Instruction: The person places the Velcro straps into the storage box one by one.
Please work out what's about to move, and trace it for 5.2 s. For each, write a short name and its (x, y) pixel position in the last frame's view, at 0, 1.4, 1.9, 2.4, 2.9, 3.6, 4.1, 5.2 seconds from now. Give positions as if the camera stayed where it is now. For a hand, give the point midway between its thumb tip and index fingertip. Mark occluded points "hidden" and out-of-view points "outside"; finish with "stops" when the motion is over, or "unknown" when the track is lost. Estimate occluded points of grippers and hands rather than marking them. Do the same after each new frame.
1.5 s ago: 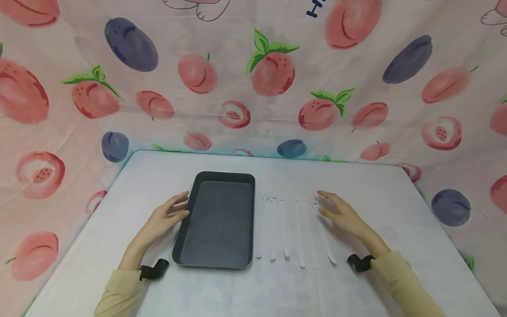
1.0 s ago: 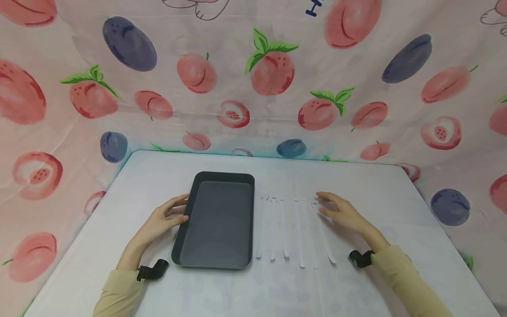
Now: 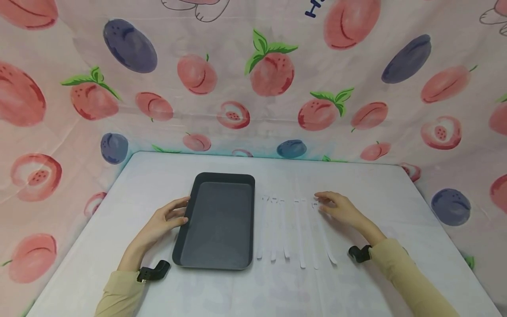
right hand: (319, 200) (317, 203) (318, 201) (321, 200) (323, 199) (328, 198) (330, 198) (336, 197)

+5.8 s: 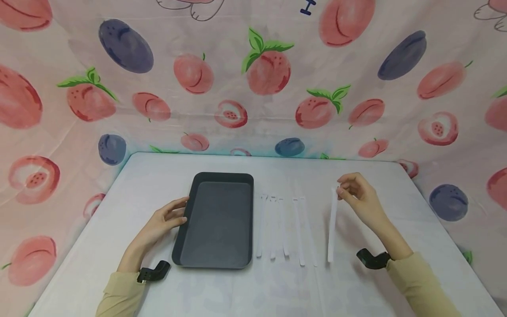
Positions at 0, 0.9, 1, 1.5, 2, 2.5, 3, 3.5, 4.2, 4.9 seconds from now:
white Velcro strap: (333, 224) (322, 221) (320, 222) (308, 219) (289, 216) (263, 210) (244, 206) (223, 207) (208, 211) (200, 213)
right hand: (338, 185) (325, 182) (323, 182) (310, 180) (291, 173) (264, 166) (246, 163) (229, 166) (218, 171) (211, 177)

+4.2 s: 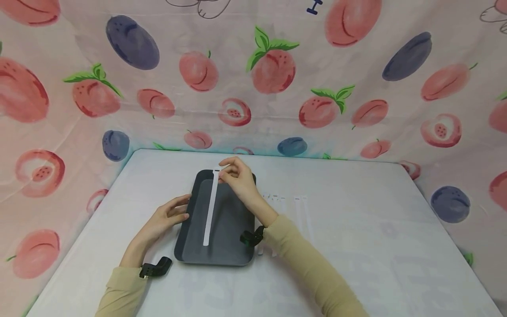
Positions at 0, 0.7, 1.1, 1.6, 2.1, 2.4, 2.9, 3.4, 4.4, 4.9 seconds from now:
white Velcro strap: (211, 208) (202, 210) (200, 212) stops
right hand: (221, 169) (214, 175) (211, 180) (209, 180) (207, 184) (207, 184) (208, 184) (208, 184) (210, 185) (214, 188)

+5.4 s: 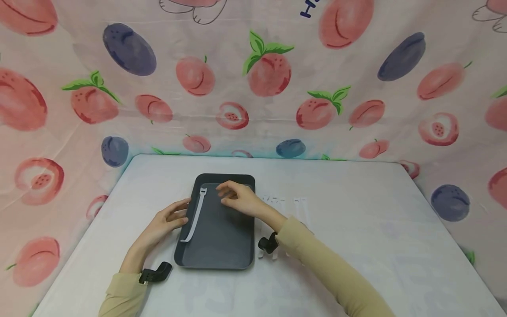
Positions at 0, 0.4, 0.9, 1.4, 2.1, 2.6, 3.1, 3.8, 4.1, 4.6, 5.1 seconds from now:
right hand: (220, 194) (227, 197) (238, 201) (253, 204) (277, 204) (292, 205) (304, 203) (310, 198) (309, 197) (305, 198) (304, 200)

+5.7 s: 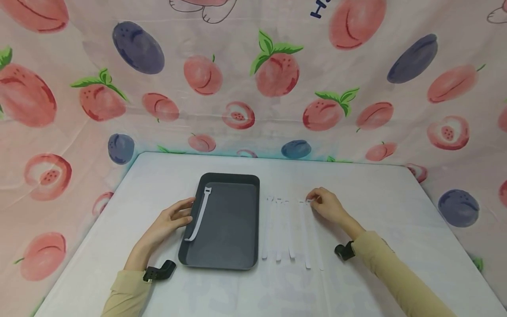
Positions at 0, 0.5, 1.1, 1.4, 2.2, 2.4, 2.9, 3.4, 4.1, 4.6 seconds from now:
white Velcro strap: (314, 235) (314, 235) (314, 234) (315, 233) (321, 229) (322, 227) (324, 221) (326, 214) (317, 209) (299, 207)
right hand: (311, 201) (312, 201) (317, 196) (317, 196) (324, 191) (325, 191) (333, 186) (334, 180) (325, 172) (309, 171)

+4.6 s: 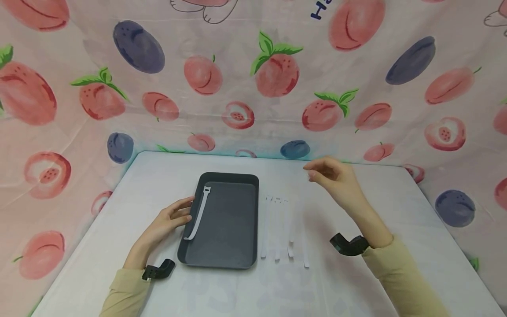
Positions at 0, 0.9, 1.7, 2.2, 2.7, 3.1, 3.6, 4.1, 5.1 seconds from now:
white Velcro strap: (299, 205) (266, 201) (229, 208) (216, 210) (211, 212) (209, 215) (207, 216) (207, 219) (207, 220)
right hand: (308, 171) (272, 166) (238, 167) (226, 169) (219, 175) (218, 176) (217, 179) (216, 184) (217, 185)

